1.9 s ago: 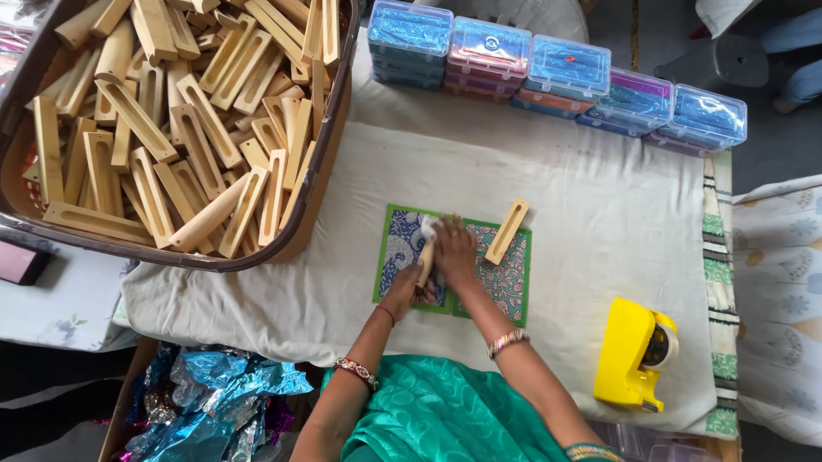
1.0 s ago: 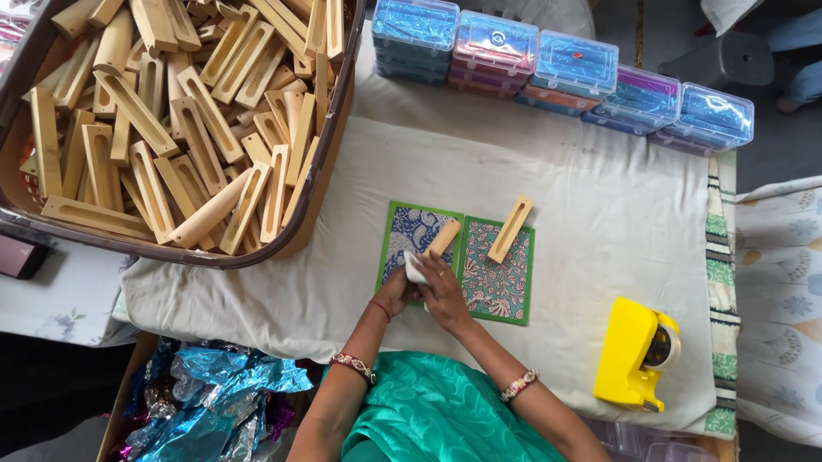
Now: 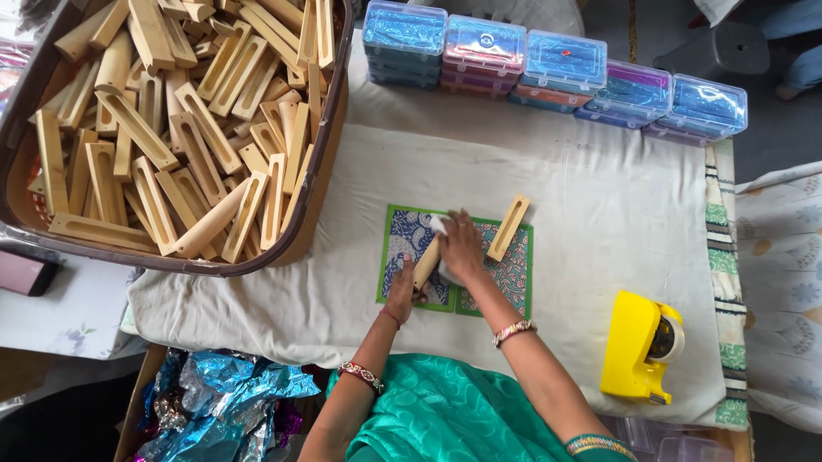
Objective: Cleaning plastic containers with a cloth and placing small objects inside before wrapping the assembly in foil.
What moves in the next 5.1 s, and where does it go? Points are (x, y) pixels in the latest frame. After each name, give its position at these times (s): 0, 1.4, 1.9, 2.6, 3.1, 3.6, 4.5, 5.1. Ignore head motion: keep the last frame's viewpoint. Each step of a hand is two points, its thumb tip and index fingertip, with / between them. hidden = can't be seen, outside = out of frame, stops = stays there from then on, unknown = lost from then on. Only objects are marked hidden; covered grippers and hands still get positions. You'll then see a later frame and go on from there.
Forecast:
slotted wooden piece: (426, 262) (454, 251) (439, 256) hidden hidden hidden hidden hidden
slotted wooden piece: (507, 228) (519, 230) (454, 242) (439, 254) (450, 239) (476, 202) stops
white cloth: (442, 234) (583, 300) stops
crumpled blue foil sheet: (248, 395) (248, 395) (248, 395) (248, 395) (248, 395) (248, 395) (248, 395) (215, 417)
left hand: (405, 254)/(430, 268) (416, 258)/(405, 240) (387, 258)/(403, 244) (395, 257)/(406, 244) (399, 256)/(403, 243) (401, 254)/(409, 245) (403, 257)/(410, 248) (279, 376)/(270, 373)
right hand: (439, 233)/(443, 216) (509, 232)/(531, 222) (456, 258)/(454, 227) (443, 267)/(436, 246) (459, 251)/(451, 229) (475, 216)/(477, 192) (528, 266)/(536, 251) (555, 240)/(553, 226)

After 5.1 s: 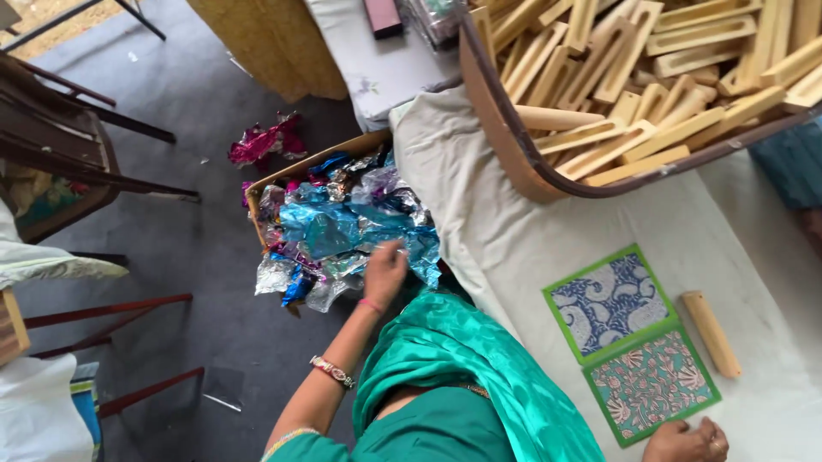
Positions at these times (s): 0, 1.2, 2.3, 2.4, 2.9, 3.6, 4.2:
white cloth: outside outside outside outside outside outside (620, 424)
clear hinged plastic container: hidden hidden outside outside outside outside (578, 308)
crumpled blue foil sheet: (366, 231) (344, 205) hidden hidden hidden (351, 192) (351, 192)
left hand: (405, 252)/(402, 243) (358, 228)/(354, 229) (454, 233)/(456, 232) (469, 218)/(471, 221) (501, 201)/(497, 206) (554, 275)/(549, 279) (557, 284)/(567, 254)
right hand: (684, 437)/(697, 427) (368, 230)/(369, 216) outside outside outside outside (590, 408)/(638, 431)

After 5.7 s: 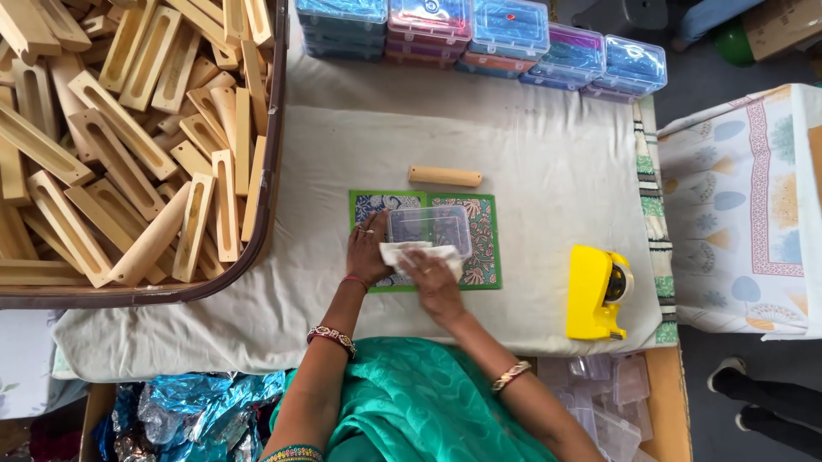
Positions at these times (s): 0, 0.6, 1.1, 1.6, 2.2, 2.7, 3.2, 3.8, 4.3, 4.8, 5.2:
white cloth: (421, 258) (428, 237) (438, 239) (459, 200) (531, 254) (531, 254) (531, 254) (520, 234) (510, 204) (490, 203) (489, 212)
clear hinged plastic container: (430, 234) (432, 231) (434, 233) (430, 235) (432, 235) (436, 233) (446, 221) (437, 228) (463, 243) (455, 249) (449, 256)
left hand: (406, 258)/(385, 208) (407, 266)/(391, 214) (408, 265)/(392, 210) (409, 265)/(392, 210) (406, 266)/(390, 210) (406, 268)/(392, 209) (419, 248)/(395, 172) (393, 203)/(404, 209) (422, 210)/(438, 206) (413, 213)/(427, 192) (409, 217)/(422, 197)
right hand: (416, 277)/(401, 259) (416, 253)/(401, 228) (431, 260)/(431, 232) (461, 220)/(469, 196) (458, 269)/(454, 230) (465, 255)/(465, 228) (477, 195)/(476, 200) (497, 237)/(514, 204) (496, 220)/(494, 194) (477, 218)/(468, 194) (476, 224)/(469, 198)

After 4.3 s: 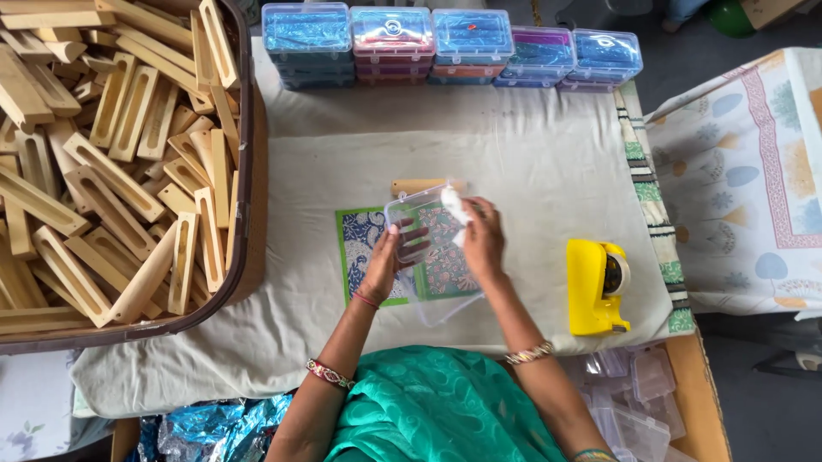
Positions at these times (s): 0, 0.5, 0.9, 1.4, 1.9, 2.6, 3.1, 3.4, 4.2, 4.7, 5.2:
white cloth: (456, 209) (431, 211) (432, 219) (413, 256) (422, 242) (386, 261) (430, 249) (421, 247) (419, 240) (403, 306) (423, 246)
clear hinged plastic container: (434, 252) (422, 258) (418, 264) (399, 256) (399, 251) (397, 249) (386, 245) (411, 216) (404, 210) (402, 206) (428, 225)
left hand: (393, 225)/(413, 219) (380, 229)/(396, 207) (375, 234)/(391, 213) (356, 237)/(374, 216) (360, 237)/(379, 213) (359, 232)/(377, 211) (375, 245)/(385, 242) (392, 252)/(391, 236) (379, 235)/(388, 234) (378, 234)/(386, 223) (403, 249)/(404, 236)
right hand: (471, 226)/(464, 201) (450, 226)/(437, 204) (450, 232)/(439, 208) (435, 261)/(414, 254) (438, 252)/(428, 232) (408, 273)/(391, 255) (439, 262)/(431, 242) (413, 257)/(415, 237) (430, 241)/(421, 222) (395, 262)/(381, 248) (428, 249)/(411, 239)

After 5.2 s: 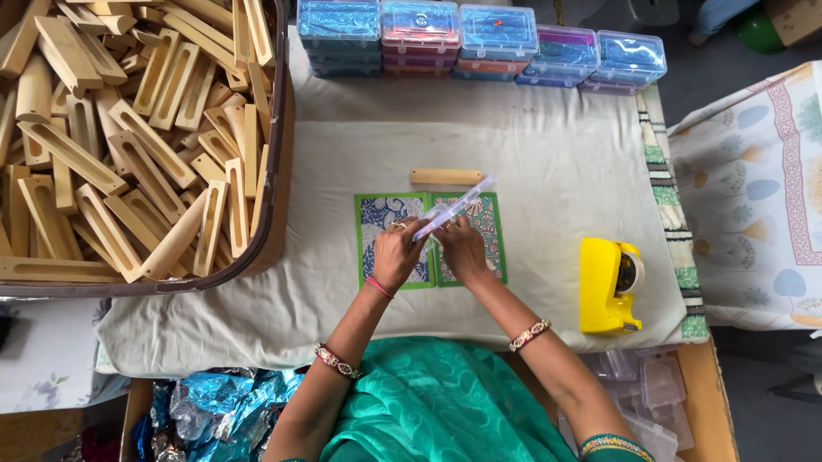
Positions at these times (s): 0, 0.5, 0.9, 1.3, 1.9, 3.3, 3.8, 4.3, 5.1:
white cloth: (448, 227) (426, 281) (442, 214) (440, 248) (412, 269) (481, 214) (484, 231) (483, 236) (490, 237)
clear hinged plastic container: (451, 212) (449, 211) (424, 188) (430, 187) (407, 184) (409, 207) (418, 215) (424, 221) (442, 218)
left hand: (425, 234)/(426, 222) (425, 230)/(423, 225) (404, 209)/(408, 208) (406, 208)/(412, 208) (387, 208)/(403, 193) (374, 213)/(396, 205) (385, 208)/(408, 206) (393, 211)/(415, 211) (418, 211)/(434, 203)
right hand: (448, 237)/(432, 227) (429, 256)/(422, 240) (444, 229)/(431, 219) (446, 257)/(432, 242) (414, 261)/(400, 236) (487, 214)/(496, 188) (509, 229)/(510, 203) (519, 208)/(493, 193) (519, 206)/(487, 192)

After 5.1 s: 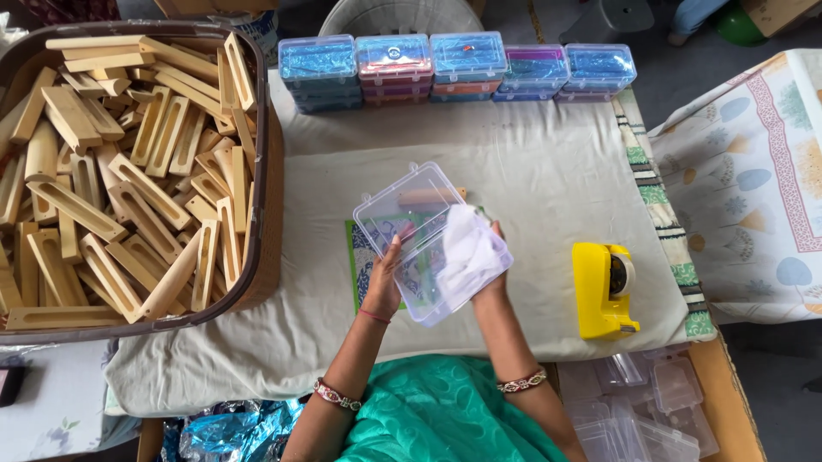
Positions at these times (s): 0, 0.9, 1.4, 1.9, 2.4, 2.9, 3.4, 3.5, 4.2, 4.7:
white cloth: (471, 254) (462, 251) (441, 252) (414, 265) (469, 232) (504, 246) (419, 248) (417, 250) (424, 255) (409, 289)
clear hinged plastic container: (421, 241) (412, 247) (403, 246) (413, 236) (417, 242) (418, 261) (400, 283) (400, 285) (401, 284) (405, 276)
left hand: (397, 237)/(413, 228) (374, 257)/(399, 245) (373, 262)/(387, 251) (400, 257)/(419, 247) (395, 258)/(411, 255) (396, 270)/(393, 228) (403, 318)/(361, 259) (401, 324)/(361, 261) (401, 319)/(356, 262) (399, 317)/(356, 260)
right hand: (494, 222)/(463, 212) (460, 258)/(462, 235) (433, 279)/(425, 265) (417, 305)/(406, 296) (489, 240)/(486, 225) (532, 244)/(530, 226) (421, 270)/(420, 245) (412, 273)/(419, 242) (436, 277)/(418, 258) (404, 308)/(379, 295)

